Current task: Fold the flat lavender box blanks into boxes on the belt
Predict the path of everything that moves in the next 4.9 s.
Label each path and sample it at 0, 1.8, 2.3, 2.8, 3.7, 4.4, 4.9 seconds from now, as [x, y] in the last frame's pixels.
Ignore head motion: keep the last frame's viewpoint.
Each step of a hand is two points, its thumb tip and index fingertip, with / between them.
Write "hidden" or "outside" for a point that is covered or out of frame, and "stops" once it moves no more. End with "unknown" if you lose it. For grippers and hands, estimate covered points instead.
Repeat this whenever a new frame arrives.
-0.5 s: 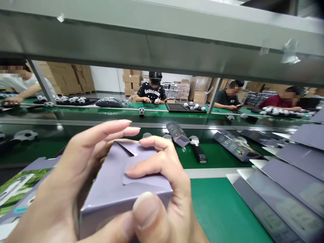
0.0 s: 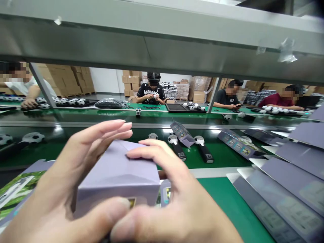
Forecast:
lavender printed box: [122, 179] hidden [222, 146] stops
lavender printed box: hidden [167, 172] [143, 170] [139, 183] [124, 178] [187, 131] [187, 131]
lavender printed box: hidden hidden hidden hidden hidden [157, 209] [149, 163]
right hand: [102, 232]/[123, 155] [184, 164]/[153, 123] [159, 156]/[138, 128] [162, 169]/[138, 133] outside/[119, 158] [162, 184]/[167, 169] [198, 149]/[175, 127]

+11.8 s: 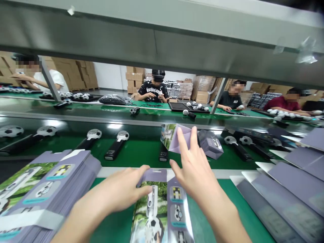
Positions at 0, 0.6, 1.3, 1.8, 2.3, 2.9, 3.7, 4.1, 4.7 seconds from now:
lavender printed box: [177, 138] [198, 144] [237, 152] stops
lavender printed box: [161, 209] [161, 209] [161, 207] [162, 165] hidden hidden hidden [171, 140] [187, 138]
left hand: [149, 186]/[148, 167] [149, 190]/[147, 175] [153, 189]/[151, 175] [148, 152]/[125, 116] unknown
right hand: [177, 157]/[178, 130] [192, 154]/[206, 137] unknown

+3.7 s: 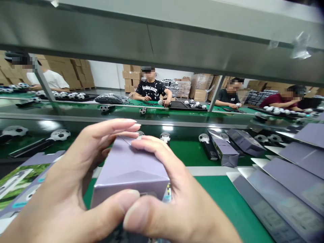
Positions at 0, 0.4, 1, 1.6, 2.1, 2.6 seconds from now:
lavender printed box: hidden [166, 138] [182, 136] stops
lavender printed box: hidden [157, 208] [159, 208] [156, 196] [154, 202] [158, 204]
left hand: [132, 177]/[126, 125] [147, 185]/[146, 165] [151, 190]/[148, 174] [147, 165]/[140, 149] [145, 179]/[142, 161] [154, 185]/[150, 172]
right hand: [112, 221]/[130, 148] [165, 163]/[169, 146] [162, 177]/[168, 164] [159, 161]/[166, 144] [153, 175]/[158, 159] [157, 183]/[165, 163]

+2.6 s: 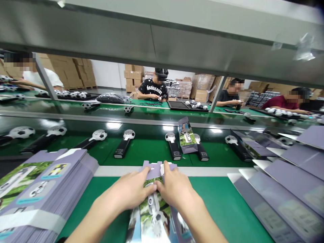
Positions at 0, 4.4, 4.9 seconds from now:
lavender printed box: [158, 204] [210, 135] [210, 135]

